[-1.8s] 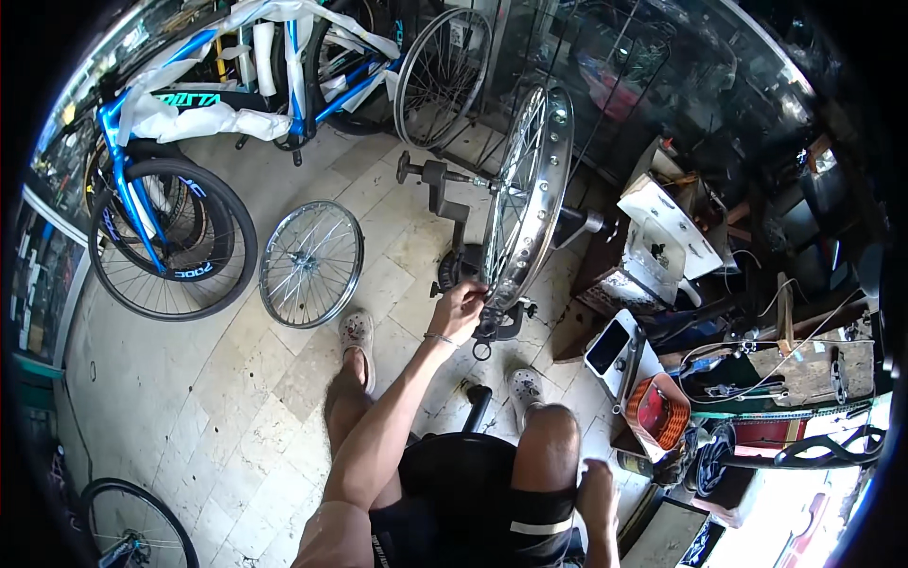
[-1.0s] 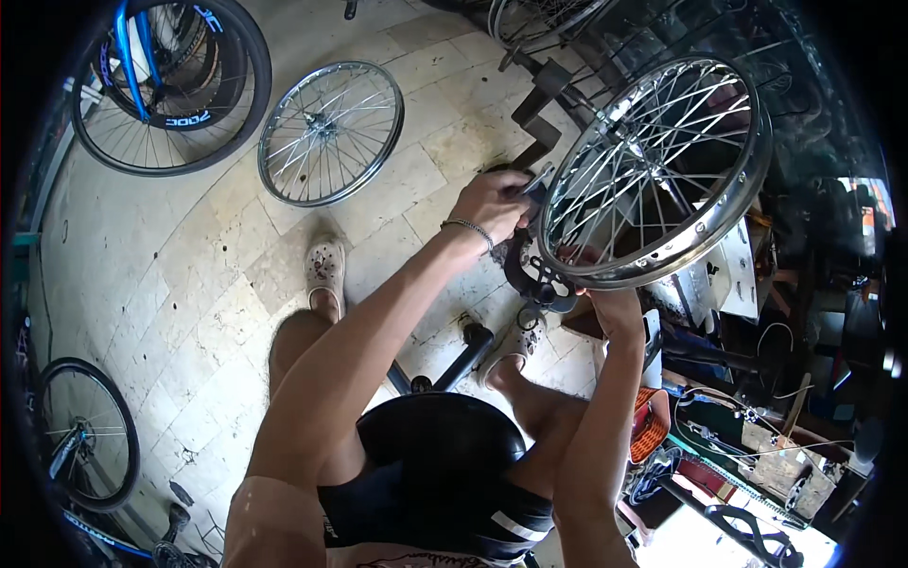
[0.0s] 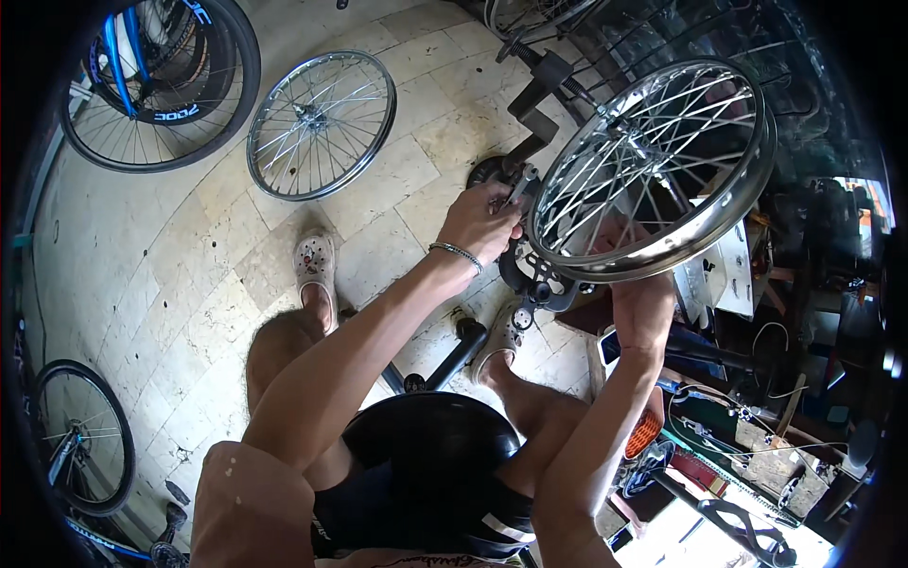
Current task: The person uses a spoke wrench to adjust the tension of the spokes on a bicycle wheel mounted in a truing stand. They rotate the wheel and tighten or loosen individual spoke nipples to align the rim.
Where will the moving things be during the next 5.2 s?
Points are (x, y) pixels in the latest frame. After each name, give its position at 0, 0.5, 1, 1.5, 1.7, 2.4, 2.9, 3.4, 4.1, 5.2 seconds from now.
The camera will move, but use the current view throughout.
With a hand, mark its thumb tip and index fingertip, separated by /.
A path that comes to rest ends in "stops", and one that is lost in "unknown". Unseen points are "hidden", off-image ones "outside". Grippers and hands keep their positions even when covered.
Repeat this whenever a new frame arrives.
chrome spoked wheel with wide rim: (651, 169) (654, 169) (657, 174) (657, 173) (661, 175) (660, 172) (623, 144) (635, 145) (641, 165) (651, 166)
small metal spoke wrench: (519, 186) (536, 177) (539, 218) (544, 236) (551, 246) (536, 239) (520, 238) hidden hidden (544, 240)
left hand: (525, 204)/(524, 202) (528, 198)/(527, 195) (523, 217)/(536, 209) (529, 229)/(544, 229) (536, 236)/(548, 233) (519, 236)/(531, 240) (508, 241)/(506, 239) (545, 236)/(541, 227) (525, 227)/(531, 230) (536, 234)/(548, 233)
right hand: (670, 244)/(630, 223) (648, 252)/(644, 225) (589, 259)/(582, 248) (578, 260)/(572, 251) (575, 261)/(568, 254) (558, 264)/(555, 246) (553, 255)/(546, 245) (567, 237)/(550, 236) (561, 253)/(559, 251) (564, 272)/(570, 246)

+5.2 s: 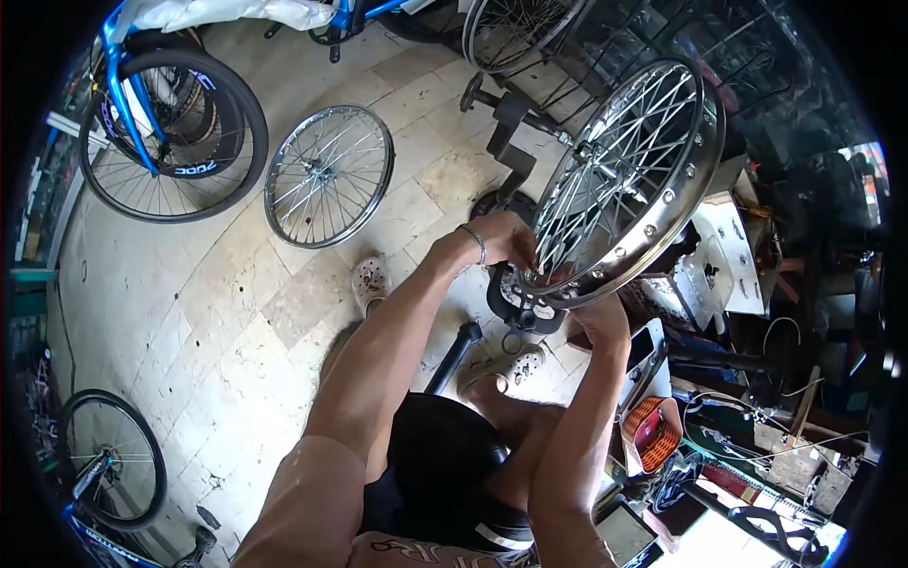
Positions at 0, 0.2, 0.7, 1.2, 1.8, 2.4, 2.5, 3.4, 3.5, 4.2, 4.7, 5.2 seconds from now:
chrome spoked wheel with wide rim: (624, 185) (642, 188) (623, 177) (628, 186) (631, 186) (635, 189) (633, 189) (627, 190) (622, 193) (627, 186) (629, 188) (633, 194)
small metal spoke wrench: (533, 270) (550, 274) (545, 264) (530, 244) (533, 263) (530, 216) (534, 215) (528, 222) (530, 223) (528, 253) (537, 263) (540, 262)
left hand: (525, 265)/(537, 263) (529, 264)/(544, 268) (524, 263)/(520, 259) (521, 249)/(525, 244) (524, 266)/(526, 256) (520, 222)/(517, 213) (526, 221)/(523, 211) (520, 226)/(514, 220) (519, 227)/(515, 220) (519, 255)/(519, 243) (526, 263)/(531, 255) (526, 261)/(531, 252)
right hand: (551, 298)/(556, 273) (572, 299)/(575, 279) (553, 288)/(555, 270) (559, 282)/(564, 260) (564, 279)/(564, 275) (662, 267)/(648, 252) (652, 260)/(636, 248) (642, 250)/(624, 237) (617, 245)/(608, 228) (569, 280)/(569, 268) (554, 287)/(556, 272) (567, 278)/(568, 272)

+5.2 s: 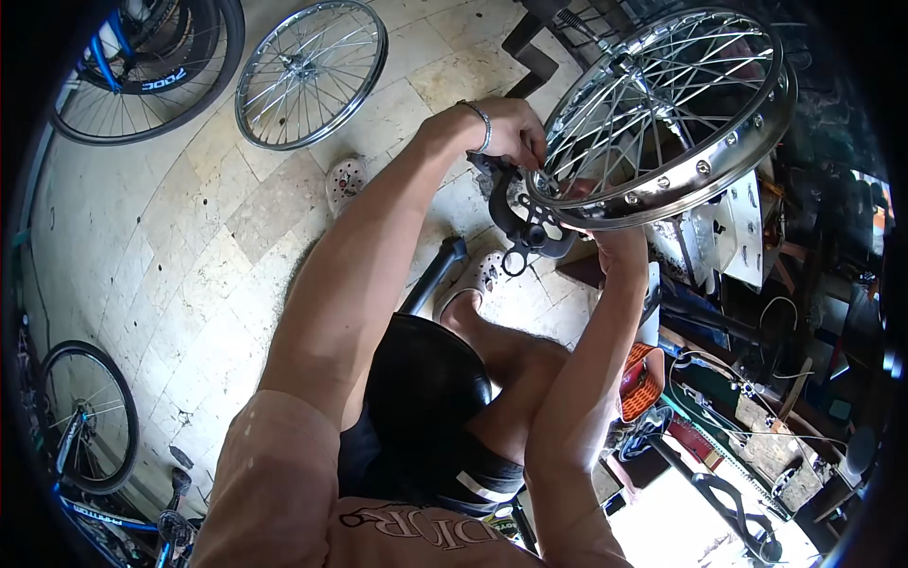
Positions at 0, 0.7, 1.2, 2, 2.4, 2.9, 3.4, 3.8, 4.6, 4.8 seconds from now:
chrome spoked wheel with wide rim: (661, 119) (659, 112) (652, 101) (644, 109) (647, 103) (649, 107) stops
small metal spoke wrench: (543, 173) (552, 184) hidden hidden hidden (527, 170) (547, 192) (534, 175) (570, 195) (560, 178)
left hand: (528, 169)/(534, 161) (542, 184)/(549, 176) (523, 177)/(520, 174) (537, 180)/(523, 153) (531, 168)/(517, 156) (517, 162)/(523, 159) (521, 178)/(523, 182) (519, 172)/(525, 167) (554, 173)/(550, 176) (542, 163)/(546, 163)
right hand: (573, 195)/(574, 189) (565, 215)/(571, 199) (557, 198)/(553, 194) (546, 203)/(553, 194) (541, 189)/(552, 177) (563, 195)/(560, 191) (555, 202)/(560, 185) (563, 196)/(564, 185) (562, 211)/(574, 186) (570, 202)/(577, 185)

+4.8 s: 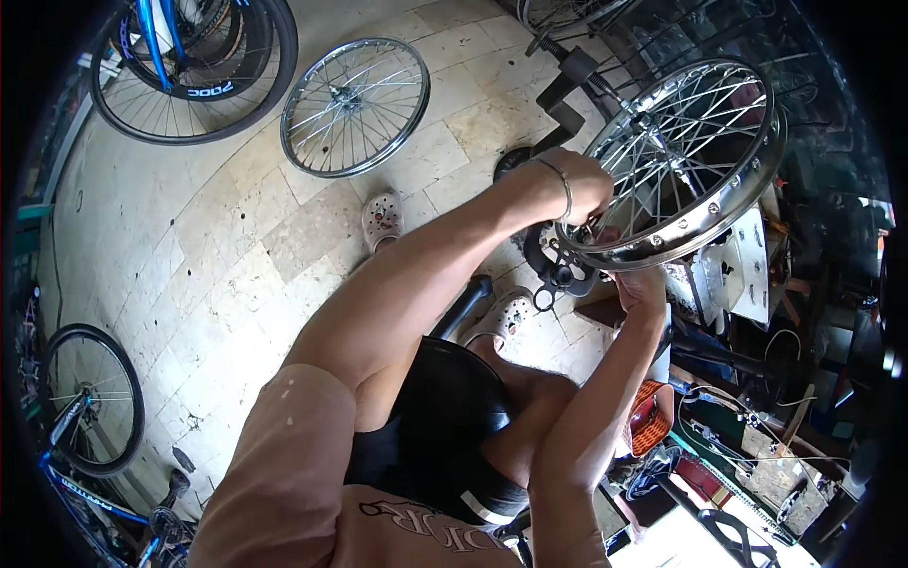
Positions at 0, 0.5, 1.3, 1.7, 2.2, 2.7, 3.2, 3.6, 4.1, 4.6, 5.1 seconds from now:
small metal spoke wrench: (590, 226) (582, 231) (563, 200) (568, 224) (581, 230) (575, 228) (585, 229) (582, 232) (572, 207) (577, 228) (583, 225)
left hand: (575, 212)/(579, 212) (566, 225)/(582, 223) (547, 199)/(547, 192) (557, 223)/(565, 217) (565, 222)/(576, 219) (560, 219)/(569, 220) (574, 211)/(581, 216) (570, 224)/(579, 224) (556, 208)/(561, 202) (562, 224)/(568, 221) (567, 214)/(573, 218)
right hand: (597, 247)/(603, 233) (598, 254)/(605, 234) (605, 239)/(605, 230) (591, 248)/(595, 236) (596, 249)/(598, 241) (580, 251)/(583, 241) (598, 247)/(596, 235) (589, 253)/(593, 241) (589, 250)/(593, 232) stops

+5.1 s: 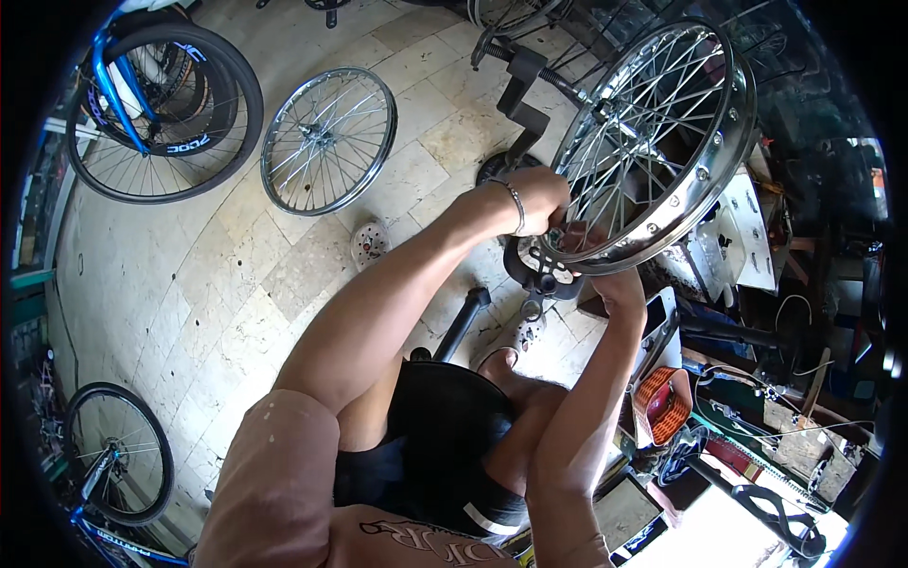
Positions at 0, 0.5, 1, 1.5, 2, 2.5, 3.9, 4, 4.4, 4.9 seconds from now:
small metal spoke wrench: (559, 227) (587, 247) (571, 232) (559, 230) hidden hidden (548, 205) (550, 203) (554, 225) (545, 229)
left hand: (541, 219)/(548, 222) (563, 240)/(559, 238) (554, 215)/(559, 216) (542, 223)/(559, 229) (507, 175)/(508, 170) (527, 193)/(522, 190) (526, 205)/(531, 199) (531, 204)/(536, 197) (538, 219)/(548, 214) (535, 228)/(542, 222)
right hand: (569, 249)/(568, 233) (575, 256)/(578, 243) (580, 246)/(581, 225) (576, 249)/(580, 231) (621, 227)/(613, 218) (661, 228)/(652, 217) (666, 214)/(647, 182) (645, 216)/(638, 197) (576, 247)/(581, 226) (575, 254)/(576, 238)

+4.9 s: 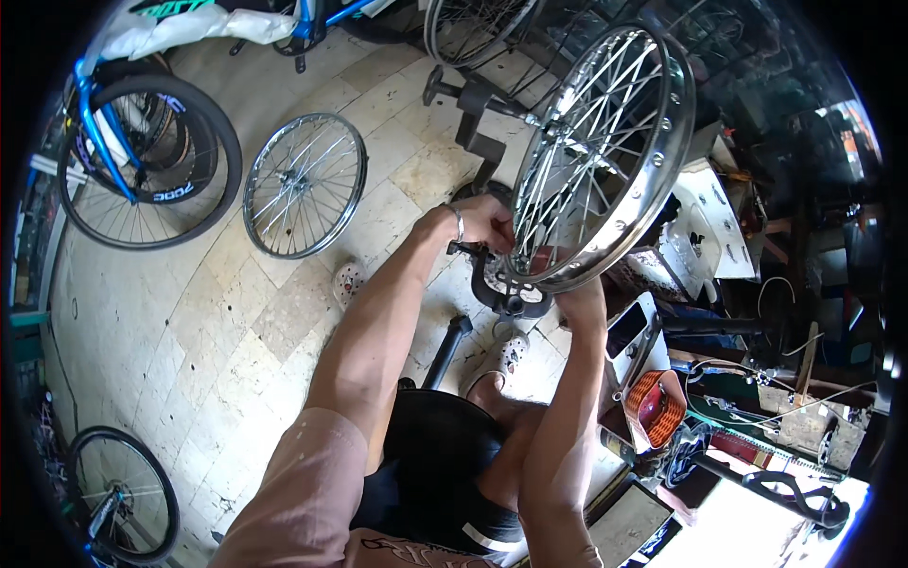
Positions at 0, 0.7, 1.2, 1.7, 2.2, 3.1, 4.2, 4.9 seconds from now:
chrome spoked wheel with wide rim: (602, 158) (571, 152) (568, 147) (582, 153) (586, 153) (598, 155) (592, 153) (601, 157)
right hand: (542, 272)/(542, 257) (524, 266)/(525, 259) (525, 259)/(527, 259) (521, 262)/(526, 256) (522, 259)/(527, 244) (535, 269)/(537, 249) (527, 268)/(526, 253) (539, 267)/(543, 251)

